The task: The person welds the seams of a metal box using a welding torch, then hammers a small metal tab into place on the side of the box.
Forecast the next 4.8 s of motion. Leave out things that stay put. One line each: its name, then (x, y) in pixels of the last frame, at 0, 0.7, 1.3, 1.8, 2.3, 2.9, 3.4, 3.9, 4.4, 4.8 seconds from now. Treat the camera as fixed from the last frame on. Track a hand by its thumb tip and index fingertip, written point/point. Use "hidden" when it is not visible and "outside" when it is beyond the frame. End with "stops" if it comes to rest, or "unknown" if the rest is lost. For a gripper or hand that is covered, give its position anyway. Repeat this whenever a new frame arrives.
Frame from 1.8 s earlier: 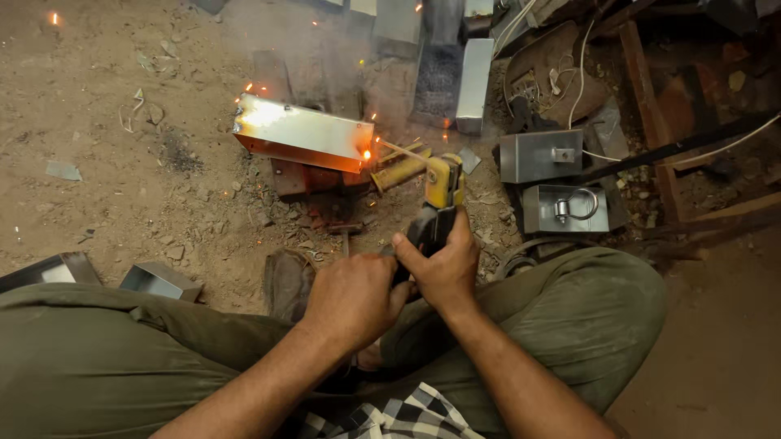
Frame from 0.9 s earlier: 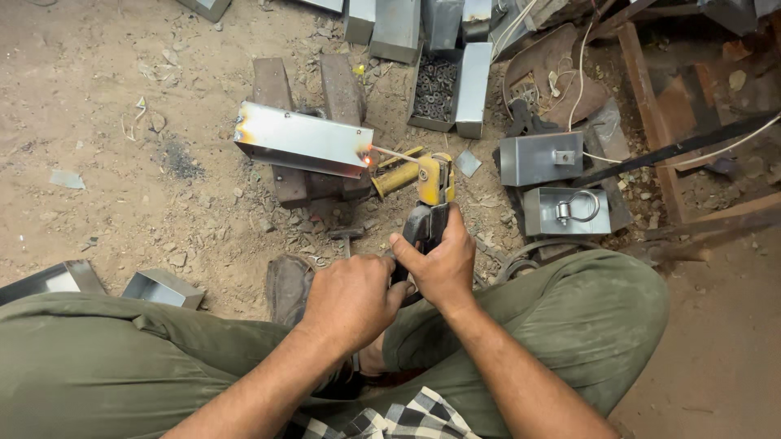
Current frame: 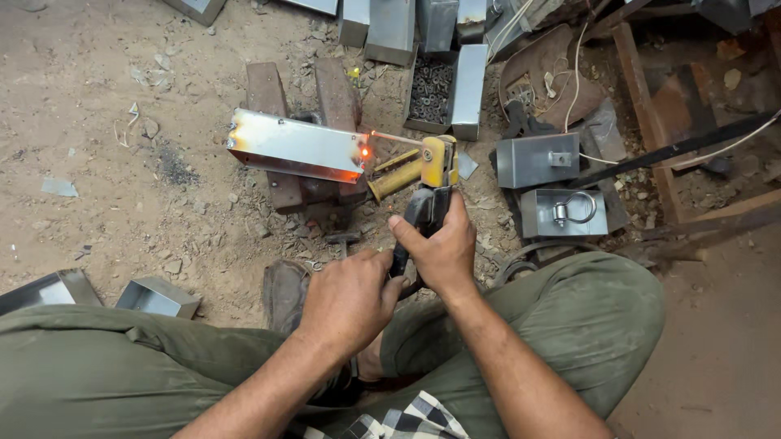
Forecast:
yellow and black welding electrode holder: (428, 202) (429, 200) (436, 199) (432, 202) (430, 201) (449, 196) (444, 198) (517, 163) (517, 191) (511, 189)
sheet metal box with scorched corners: (299, 145) (299, 145) (299, 145) (299, 145) (299, 145) (299, 145) (299, 145) (299, 145) (302, 160) (298, 182)
left hand: (401, 282)/(383, 274) (402, 283)/(387, 272) (404, 281)/(386, 276) (401, 282)/(387, 276) (401, 282)/(385, 278) (401, 275)/(392, 266) (408, 278)/(393, 266) (346, 231)/(331, 221) (291, 171)/(303, 145) (282, 133)/(281, 148)
right hand: (393, 219)/(426, 206) (392, 222)/(421, 198) (401, 213)/(433, 204) (396, 216)/(427, 209) (394, 217)/(424, 207) (416, 206)/(438, 198) (411, 206)/(436, 201) (474, 185)/(505, 169) (484, 195)/(502, 188) (478, 197)/(497, 190)

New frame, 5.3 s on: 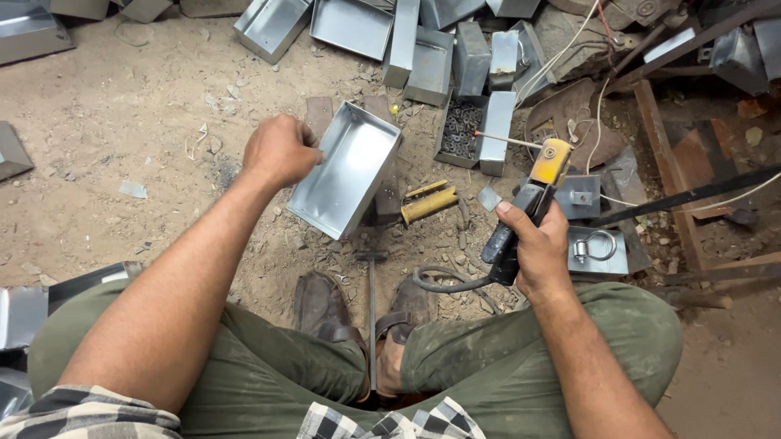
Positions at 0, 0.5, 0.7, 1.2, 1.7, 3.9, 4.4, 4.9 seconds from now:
yellow and black welding electrode holder: (532, 204) (531, 204) (530, 204) (530, 205) (527, 203) (527, 209) (518, 202) (506, 204)
sheet metal box with scorched corners: (345, 169) (355, 169) (356, 167) (362, 179) (309, 155) hidden hidden hidden
left hand: (318, 159)/(315, 156) (330, 158)/(324, 149) (334, 155)/(329, 150) (346, 140)/(347, 134) (273, 122)/(284, 127) unknown
right hand: (503, 206)/(518, 201) (503, 206)/(519, 203) (502, 207)/(519, 203) (502, 207)/(517, 202) (500, 207)/(515, 202) (506, 208)/(517, 204) (496, 203)/(506, 201) (485, 204)/(494, 201)

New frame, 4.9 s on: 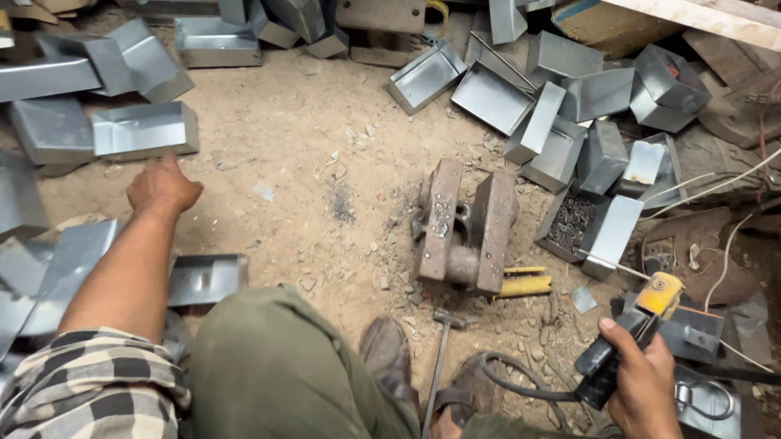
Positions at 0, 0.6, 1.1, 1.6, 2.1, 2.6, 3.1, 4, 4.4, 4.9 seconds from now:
yellow and black welding electrode holder: (632, 332) (629, 320) (626, 310) (638, 343) (650, 351) (602, 327) (578, 321) (577, 321) stops
shiny sheet metal box: (144, 130) (143, 134) (205, 147) (430, 241) (478, 242) (493, 220) stops
left hand: (200, 187)/(163, 152) (184, 164)/(170, 154) (227, 150)/(215, 138) (458, 237)/(461, 227) (521, 247)/(525, 238) (578, 392)/(555, 366) (547, 371)/(530, 354) (544, 369)/(527, 351) stops
right hand: (606, 324)/(615, 322) (602, 324)/(611, 319) (590, 310)/(613, 304) (599, 339)/(623, 338) (614, 345)/(635, 345) (568, 323)/(588, 321) (546, 317)/(573, 319) (555, 317)/(568, 321) (542, 319)/(566, 318) (540, 319)/(564, 322)

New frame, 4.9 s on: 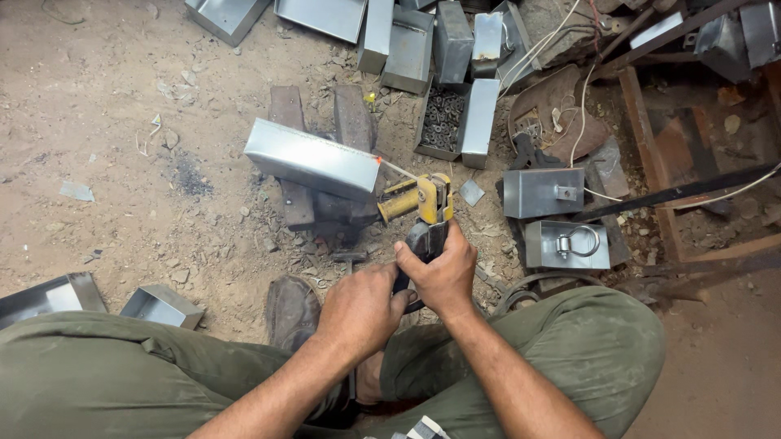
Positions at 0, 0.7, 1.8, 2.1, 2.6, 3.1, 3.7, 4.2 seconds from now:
yellow and black welding electrode holder: (428, 235) (429, 235) (429, 240) (427, 238) (434, 241) (427, 249) (427, 247) (459, 231)
left hand: (407, 296)/(393, 282) (411, 292)/(399, 278) (412, 309)/(384, 304) (406, 303)/(386, 297) (413, 310)/(388, 304) (411, 321)/(382, 315) (411, 322)/(389, 318) (410, 327)/(380, 320)
right hand: (400, 244)/(424, 237) (405, 249)/(423, 232) (400, 253)/(424, 242) (399, 255)/(424, 244) (406, 252)/(432, 243) (398, 263)/(424, 245) (400, 268)/(422, 253) (426, 238)/(449, 237)

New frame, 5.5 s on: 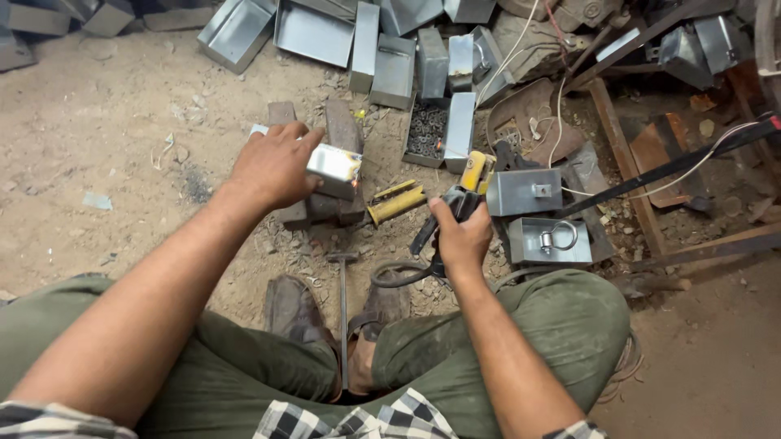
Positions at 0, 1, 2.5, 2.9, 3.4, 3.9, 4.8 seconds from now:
yellow and black welding electrode holder: (458, 207) (466, 171) (448, 254) (428, 266) (386, 303) stops
shiny sheet metal box: (307, 159) (305, 170) (295, 179) (295, 179) (295, 179) (296, 174) (281, 185)
small steel hammer with tubular head: (343, 311) (343, 311) (343, 311) (343, 311) (343, 311) (347, 305) (348, 216)
left hand: (323, 192)/(320, 142) (320, 190)/(320, 191) (274, 185)/(249, 177) (262, 178)/(244, 169) (240, 183)/(210, 164) (257, 192)/(235, 192) (230, 162)/(218, 176)
right hand: (433, 201)/(452, 204) (424, 203)/(440, 206) (446, 229)/(458, 237) (447, 234)/(462, 240) (336, 302)/(350, 295) (336, 307)/(346, 307) (362, 232)/(360, 224)

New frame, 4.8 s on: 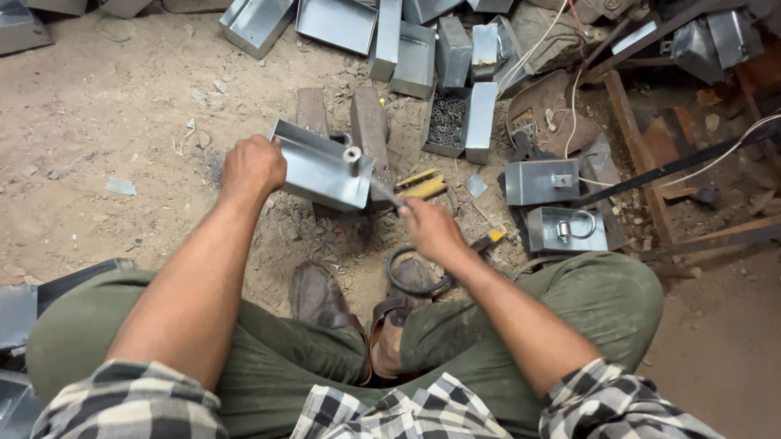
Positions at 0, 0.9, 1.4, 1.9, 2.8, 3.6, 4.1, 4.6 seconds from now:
shiny sheet metal box: (321, 166) (324, 163) (321, 163) (314, 150) (334, 158) (332, 152) stops
small steel hammer with tubular head: (390, 194) (417, 160) (436, 164) (446, 155) (433, 164) (420, 176) (426, 159) (433, 171)
left hand: (278, 141)/(264, 156) (278, 138)/(267, 152) (278, 140)/(265, 148) (264, 149)/(261, 143) (302, 167)/(281, 104) (357, 201)/(352, 134) (355, 207)/(353, 138) (353, 210)/(355, 140)
right hand: (404, 209)/(400, 203) (439, 198)/(421, 164) (448, 196)/(439, 166) (453, 189)/(453, 154) (443, 196)/(442, 160) (434, 205)/(425, 173) (435, 192)/(431, 157) (436, 199)/(437, 163)

